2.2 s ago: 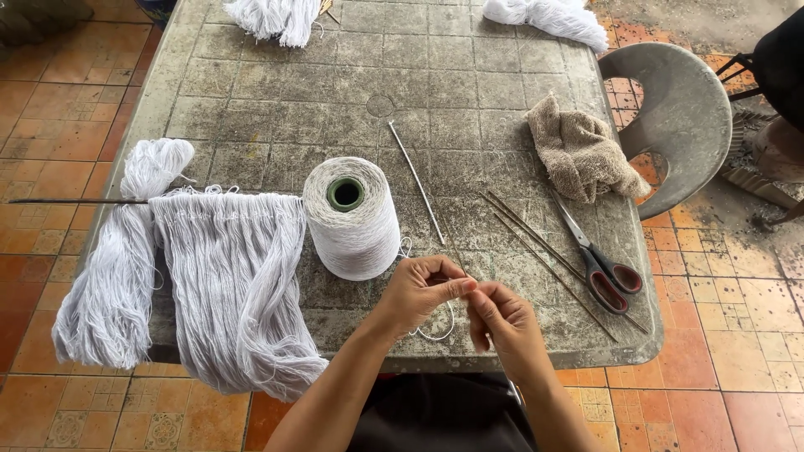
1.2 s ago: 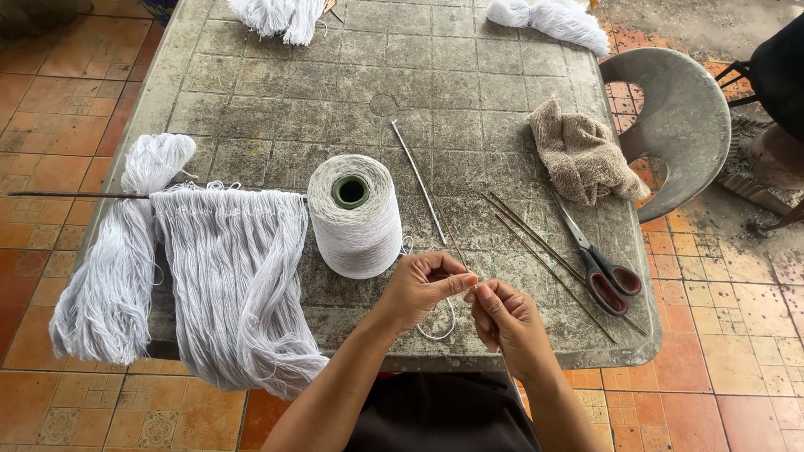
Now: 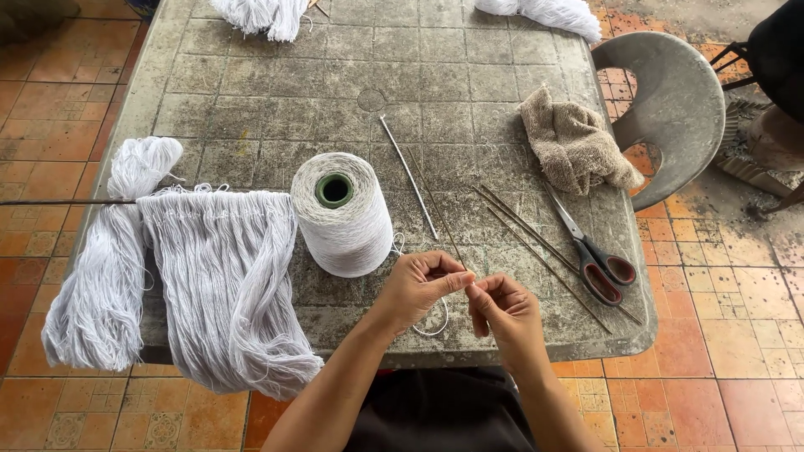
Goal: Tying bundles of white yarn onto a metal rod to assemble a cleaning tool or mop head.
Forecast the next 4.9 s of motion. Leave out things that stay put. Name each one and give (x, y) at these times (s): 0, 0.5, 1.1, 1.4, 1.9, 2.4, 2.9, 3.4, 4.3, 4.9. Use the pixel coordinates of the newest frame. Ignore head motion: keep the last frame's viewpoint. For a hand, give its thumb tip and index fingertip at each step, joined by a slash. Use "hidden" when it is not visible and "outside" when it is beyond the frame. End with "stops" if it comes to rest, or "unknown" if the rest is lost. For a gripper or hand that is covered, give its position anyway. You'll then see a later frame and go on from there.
left hand: (473, 279)/(469, 283) (463, 276)/(467, 274) (461, 272)/(473, 269) (461, 273)/(455, 276) (449, 268)/(470, 252) (451, 274)/(467, 255) (455, 277)/(467, 278) (459, 276)/(450, 282) (455, 264)/(455, 262) (457, 264)/(458, 261)
right hand: (471, 289)/(474, 300) (469, 292)/(473, 296) (478, 287)/(470, 310) (473, 283)/(465, 308) (468, 286)/(466, 312) (468, 295)/(468, 322) (471, 297)/(471, 326) (466, 291)/(471, 318) (471, 283)/(465, 301) (472, 285)/(453, 304)

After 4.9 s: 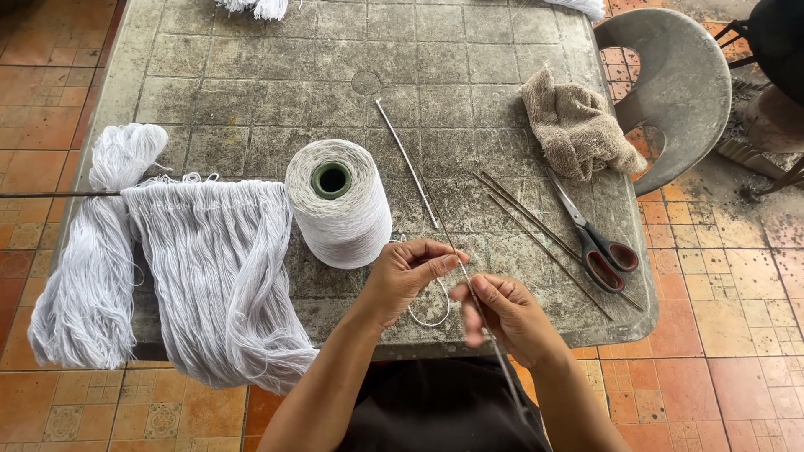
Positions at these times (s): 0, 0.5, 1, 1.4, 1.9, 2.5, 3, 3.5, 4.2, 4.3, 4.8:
thin rod partly wrapped in white yarn: (469, 282) (468, 284) (470, 281) (486, 311) (485, 295) (475, 264) (471, 267) (469, 268) (465, 272) stops
white yarn strand: (443, 311) (442, 311) (441, 312) (406, 265) (408, 265) (446, 309) stops
left hand: (462, 257)/(463, 254) (462, 255)/(463, 253) (468, 268)/(468, 264) (491, 302)/(489, 297) (487, 291)/(487, 288) (466, 254)/(466, 246) (473, 259)/(475, 252) (473, 253)/(476, 252) (460, 258)/(454, 253) (463, 255)/(466, 254) (467, 259)/(460, 258)
right hand: (476, 278)/(456, 298) (466, 288)/(461, 277) (469, 276)/(462, 285) (489, 234)/(485, 203) (488, 237)/(483, 211) (476, 262)/(476, 267) (467, 269)/(467, 270) (476, 265)/(468, 286) (474, 277)/(469, 299) (479, 274)/(472, 299) (477, 283)/(473, 308)

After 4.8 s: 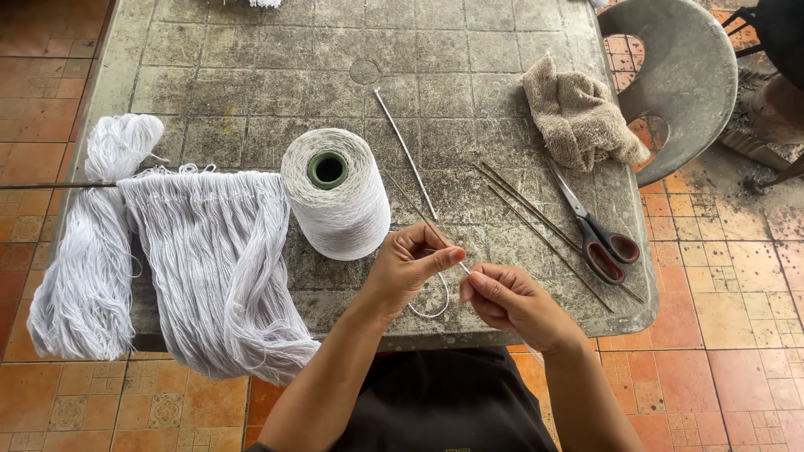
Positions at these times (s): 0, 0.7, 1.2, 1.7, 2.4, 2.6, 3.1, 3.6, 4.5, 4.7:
thin rod partly wrapped in white yarn: (462, 265) (464, 263) (469, 264) (475, 266) (475, 267) (478, 271) (499, 266) (534, 278) (513, 288) (511, 289)
white yarn strand: (443, 301) (443, 302) (444, 301) (445, 303) (445, 301) (444, 301) (445, 303) (444, 294) (444, 294) (466, 276)
left hand: (463, 250)/(457, 248) (453, 242)/(458, 235) (462, 249)/(468, 235) (460, 253)/(456, 230) (468, 252)/(472, 245) (469, 252)/(471, 245) (478, 266)/(483, 260) (450, 245)/(455, 245) (450, 242)/(459, 251) (455, 259)/(461, 266)
right hand: (475, 273)/(470, 299) (478, 273)/(473, 298) (469, 269)/(467, 284) (473, 261)/(466, 270) (474, 257)/(471, 279) (462, 268)/(472, 266) (477, 258)/(481, 265) (492, 258)/(495, 266) (480, 263)/(481, 273) (492, 274)/(497, 286)

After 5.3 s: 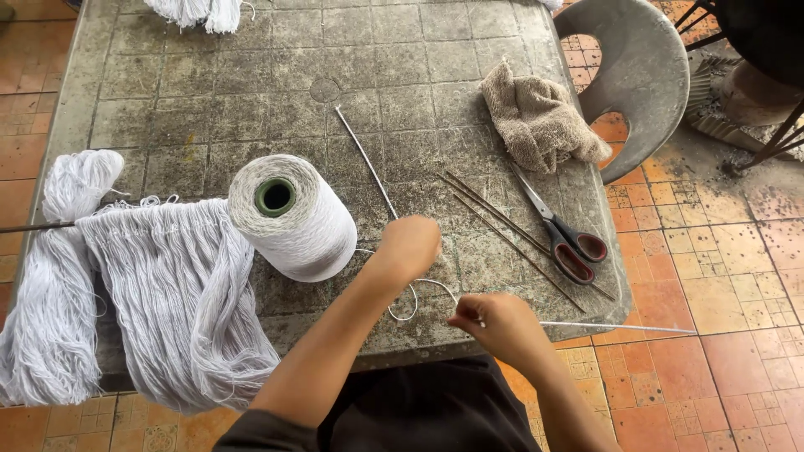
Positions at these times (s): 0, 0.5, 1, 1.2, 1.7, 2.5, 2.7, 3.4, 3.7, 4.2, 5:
thin rod partly wrapped in white yarn: (572, 324) (518, 307) (479, 311) (475, 312) (467, 311) (464, 308) (462, 310) (464, 310) (466, 313) (470, 316) (503, 303)
white yarn strand: (425, 281) (431, 278) (404, 308) (402, 308) (398, 307) (401, 303) (397, 302) (389, 284) (391, 297) (353, 256) (358, 253)
left hand: (428, 248)/(420, 261) (423, 226)/(476, 244) (433, 273)/(433, 264) (430, 268)/(430, 259) (430, 269)/(428, 261) (424, 266)/(415, 266) (421, 263)/(425, 263) (430, 269)/(424, 268) (424, 264)/(428, 258) (430, 269)/(435, 261) (415, 276)/(424, 280)
right hand: (451, 319)/(462, 323) (456, 290)/(459, 296) (448, 279)/(455, 277) (445, 277)/(449, 280) (429, 278)/(438, 282) (437, 272)/(432, 300) (440, 274)/(439, 306) (430, 286)/(434, 287) (440, 278)/(437, 291) (445, 278)/(437, 298) (441, 281)/(437, 287)

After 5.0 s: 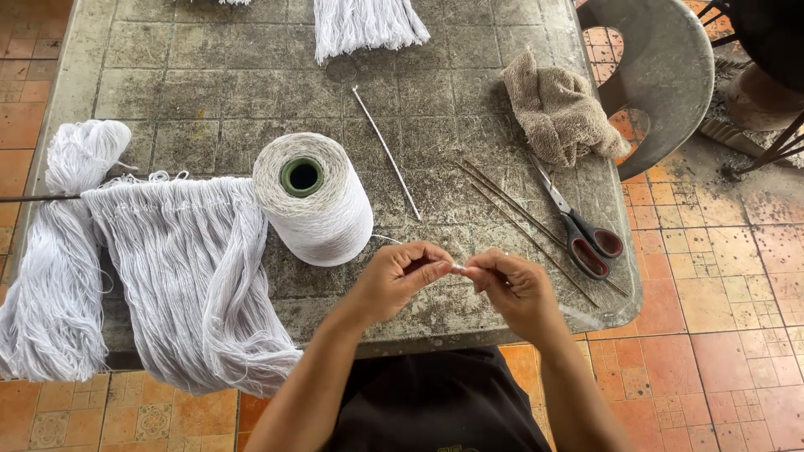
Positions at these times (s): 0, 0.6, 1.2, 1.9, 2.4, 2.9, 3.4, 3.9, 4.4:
thin rod partly wrapped in white yarn: (534, 295) (561, 285) (563, 289) (581, 293) (574, 290) (559, 294) (566, 292) (574, 293) (574, 295)
white yarn strand: (389, 239) (391, 258) (395, 259) (387, 254) (385, 253) (388, 260) (393, 264) (390, 270) (383, 279)
left hand: (446, 264)/(454, 269) (456, 297)/(458, 308) (462, 292)/(462, 302) (454, 283)/(457, 303) (452, 273)/(454, 290) (448, 285)/(442, 305) (455, 301)/(443, 317) (461, 313)/(450, 325) (457, 322)/(444, 330)
right hand: (469, 271)/(463, 276) (487, 280)/(469, 281) (485, 305)/(475, 313) (477, 296)/(465, 302) (476, 294)/(454, 291) (471, 290)/(454, 292) (473, 292)/(462, 300) (472, 302)/(465, 306) (475, 294)/(460, 294)

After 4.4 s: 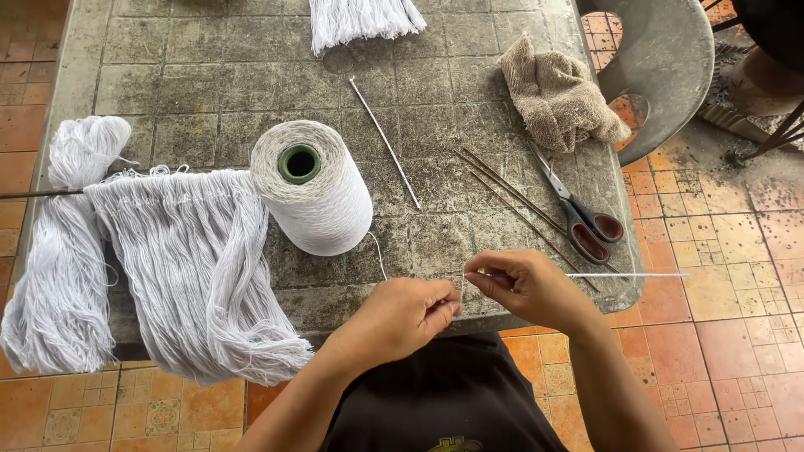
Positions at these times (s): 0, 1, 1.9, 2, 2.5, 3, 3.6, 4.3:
thin rod partly wrapped in white yarn: (573, 275) (567, 265) (526, 290) (530, 289) (533, 285) (521, 287) (511, 289) (549, 286)
white yarn strand: (382, 264) (387, 263) (418, 283) (417, 283) (430, 264) (440, 261) (428, 252) (387, 253)
left hand: (457, 304)/(444, 313) (459, 289)/(469, 301) (448, 265)/(448, 265) (455, 266)/(450, 260) (439, 256)/(438, 259) (429, 264)/(443, 278) (418, 249)/(428, 268) (453, 250)/(455, 266)
right hand: (474, 277)/(459, 277) (462, 259)/(463, 264) (454, 264)/(458, 258) (452, 259)/(454, 253) (452, 271)/(454, 265) (457, 258)/(450, 254) (448, 249)/(439, 248) (479, 230)/(475, 232)

